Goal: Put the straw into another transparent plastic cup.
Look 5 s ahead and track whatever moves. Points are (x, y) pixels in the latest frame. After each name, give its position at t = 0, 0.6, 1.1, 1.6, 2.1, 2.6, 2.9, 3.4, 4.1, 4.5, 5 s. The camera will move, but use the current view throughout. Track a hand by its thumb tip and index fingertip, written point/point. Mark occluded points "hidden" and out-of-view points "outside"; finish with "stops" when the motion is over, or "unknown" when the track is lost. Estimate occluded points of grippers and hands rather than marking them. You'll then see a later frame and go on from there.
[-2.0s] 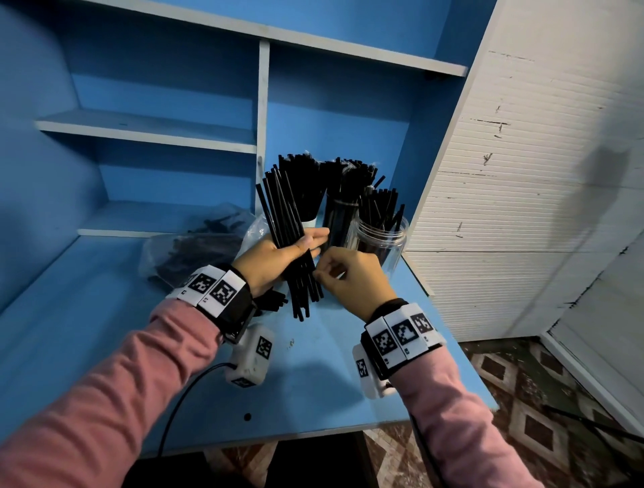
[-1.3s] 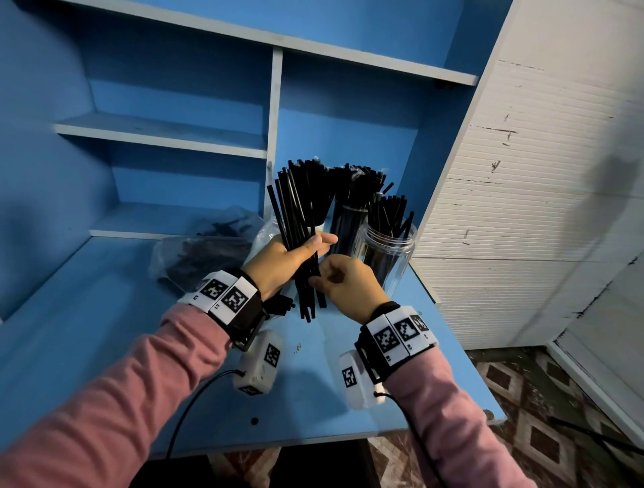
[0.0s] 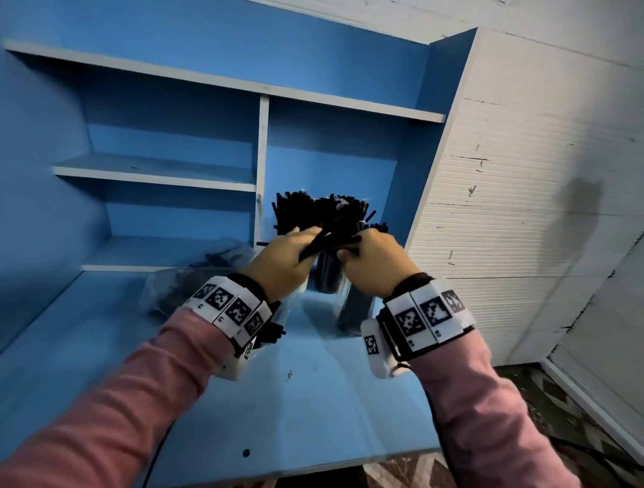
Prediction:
bundle of black straws: (317, 244) (341, 240) (329, 302) (337, 287) (363, 254) (419, 199) (430, 207) (408, 218) hidden hidden hidden
left hand: (320, 244)/(334, 247) (352, 248)/(349, 255) (348, 306)/(352, 293) (366, 302)/(346, 322) (381, 278)/(375, 279) (389, 283)/(355, 237) (383, 285)/(362, 242) (380, 286)/(367, 245) (382, 284)/(367, 244) (384, 287)/(369, 244) (307, 258)/(304, 233)
right hand: (345, 253)/(347, 268) (366, 168)/(354, 181) (320, 265)/(314, 249) (323, 247)/(339, 219) (348, 233)/(363, 241) (424, 167)/(434, 182) (436, 178)/(445, 192) (397, 198)/(415, 210) (383, 213)/(397, 181) (372, 229)/(368, 228) (318, 256)/(320, 244)

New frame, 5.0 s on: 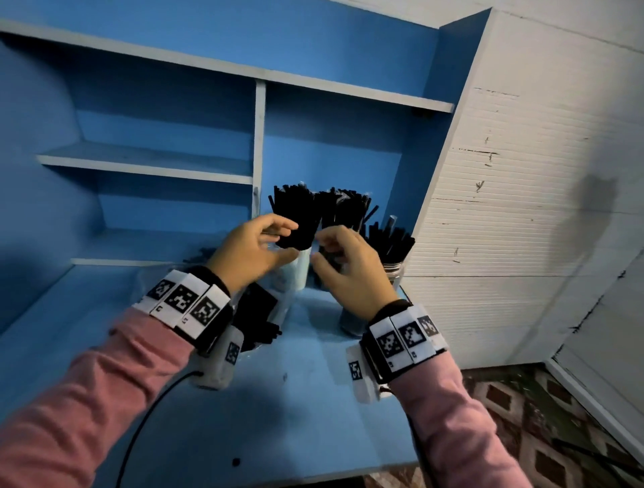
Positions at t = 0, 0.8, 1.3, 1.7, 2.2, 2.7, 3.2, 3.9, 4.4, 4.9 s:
bundle of black straws: hidden hidden hidden (247, 301) (264, 299) (298, 282) (298, 245) (321, 296) (320, 300) (319, 272)
clear plastic bag of black straws: (260, 300) (227, 291) (225, 291) (227, 294) (235, 302) (260, 291) stops
left hand: (302, 256)/(299, 229) (240, 273)/(251, 246) (236, 264)/(252, 238) (235, 265)/(251, 241) (241, 275)/(257, 253) (301, 302)/(310, 277) (311, 246)/(310, 265) (339, 303)/(334, 316) (341, 310)/(336, 322) (347, 292)/(335, 297)
right hand: (313, 254)/(316, 241) (233, 324)/(234, 304) (245, 305)/(234, 294) (252, 300)/(239, 289) (280, 302)/(267, 288) (320, 282)/(299, 273) (339, 217)/(326, 172) (319, 251)/(315, 240) (313, 256)/(311, 239) (307, 264)/(331, 230)

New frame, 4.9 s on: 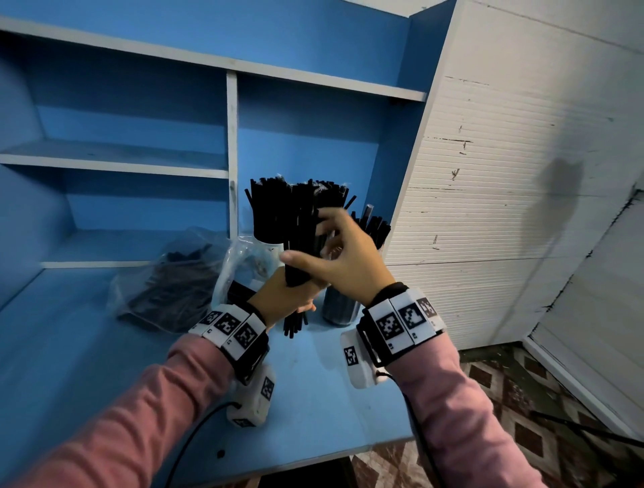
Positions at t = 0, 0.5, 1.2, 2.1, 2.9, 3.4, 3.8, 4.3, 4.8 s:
bundle of black straws: (299, 262) (356, 202) (409, 197) (373, 233) hidden hidden hidden hidden hidden
clear plastic bag of black straws: (238, 280) (238, 280) (238, 280) (238, 280) (238, 280) (238, 280) (226, 295) (216, 285) (208, 289)
left hand: (328, 281)/(316, 286) (359, 264)/(341, 233) (373, 268)/(357, 233) (369, 269)/(359, 234) (376, 267)/(358, 226) (296, 244)/(292, 220) (236, 280)/(248, 256) (210, 264)/(229, 235) (205, 268)/(226, 242)
right hand: (285, 254)/(309, 220) (345, 177)/(363, 199) (403, 181)/(414, 204) (362, 203)/(370, 179) (352, 222)/(353, 206) (300, 246)/(299, 238) (236, 313)/(238, 294) (225, 326)/(216, 304) (237, 305)/(226, 297)

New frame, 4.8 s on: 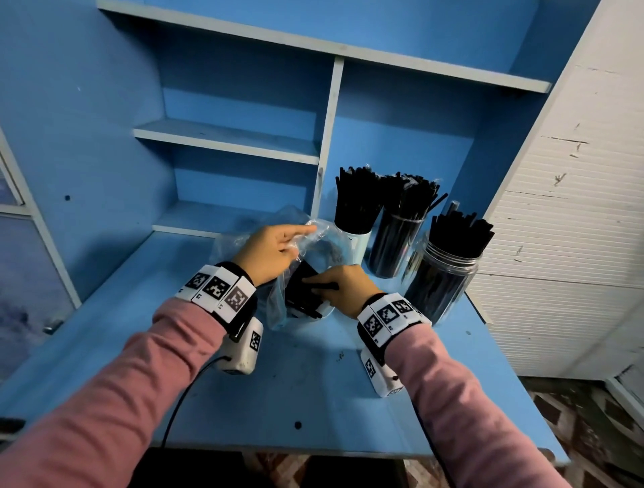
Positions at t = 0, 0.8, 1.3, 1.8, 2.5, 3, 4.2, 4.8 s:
bundle of black straws: (307, 283) (352, 275) (375, 241) (375, 276) (357, 261) (348, 248) (367, 216) (397, 227)
clear plastic bag of black straws: (299, 270) (348, 268) stops
left hand: (293, 249)/(314, 227) (348, 287)/(362, 272) (395, 248)/(377, 269) (391, 285)/(386, 302) (374, 264)/(386, 269) (365, 245)/(379, 245) (373, 210)/(385, 203) (377, 238)/(402, 222)
right hand: (316, 289)/(306, 280) (363, 277)/(347, 274) (373, 203)/(376, 163) (370, 233)/(369, 224) (387, 239)/(400, 211) (362, 284)/(373, 275) (385, 255)/(387, 269) (421, 195)/(427, 232)

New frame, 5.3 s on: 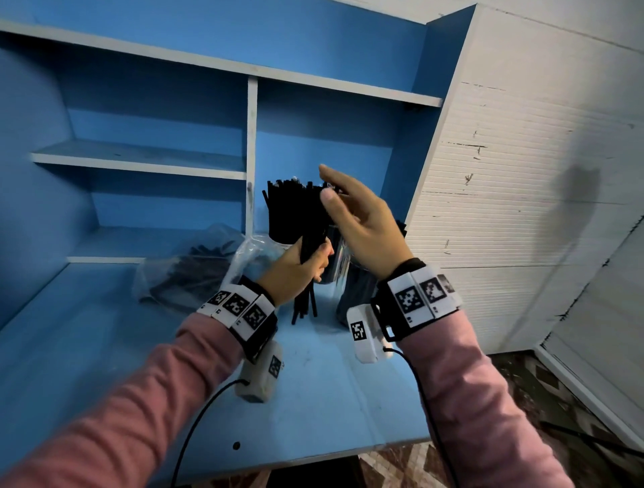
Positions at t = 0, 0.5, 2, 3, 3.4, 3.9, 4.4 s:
bundle of black straws: (311, 252) (309, 286) (285, 247) (275, 235) (258, 217) (188, 181) (279, 202)
left hand: (327, 246)/(327, 256) (333, 289)/(337, 303) (304, 250)/(320, 251) (291, 229)/(307, 232) (275, 210)/(294, 212) (203, 172)/(220, 173) (285, 209)/(299, 206)
right hand: (327, 193)/(323, 170) (305, 247)/(297, 220) (295, 293)/(301, 289) (293, 279)/(292, 278) (293, 270)/(291, 274) (319, 281)/(314, 289) (307, 195)/(315, 198)

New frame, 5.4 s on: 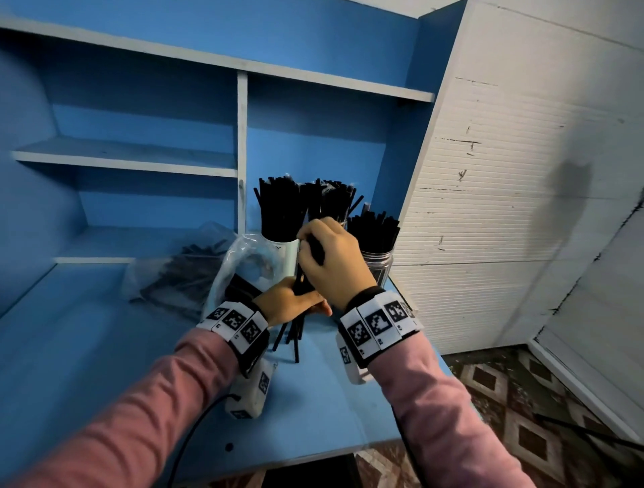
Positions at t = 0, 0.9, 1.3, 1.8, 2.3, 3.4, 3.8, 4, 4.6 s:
bundle of black straws: (303, 287) (282, 255) (276, 244) (225, 192) (280, 212) (311, 291) (335, 255) (356, 230) (420, 180)
left hand: (328, 287)/(332, 290) (304, 256)/(311, 269) (301, 241)/(316, 254) (250, 181)/(268, 195) (306, 213)/(313, 222) (336, 300)/(329, 317) (365, 296)/(356, 287) (377, 273)/(365, 262) (374, 277)/(353, 225)
right hand: (303, 240)/(298, 234) (300, 282)/(303, 286) (288, 287)/(294, 287) (317, 306)/(321, 303) (317, 206)/(319, 203) (306, 244)/(302, 232) (304, 255)/(323, 247) (337, 211)/(372, 227) (414, 159)/(434, 177)

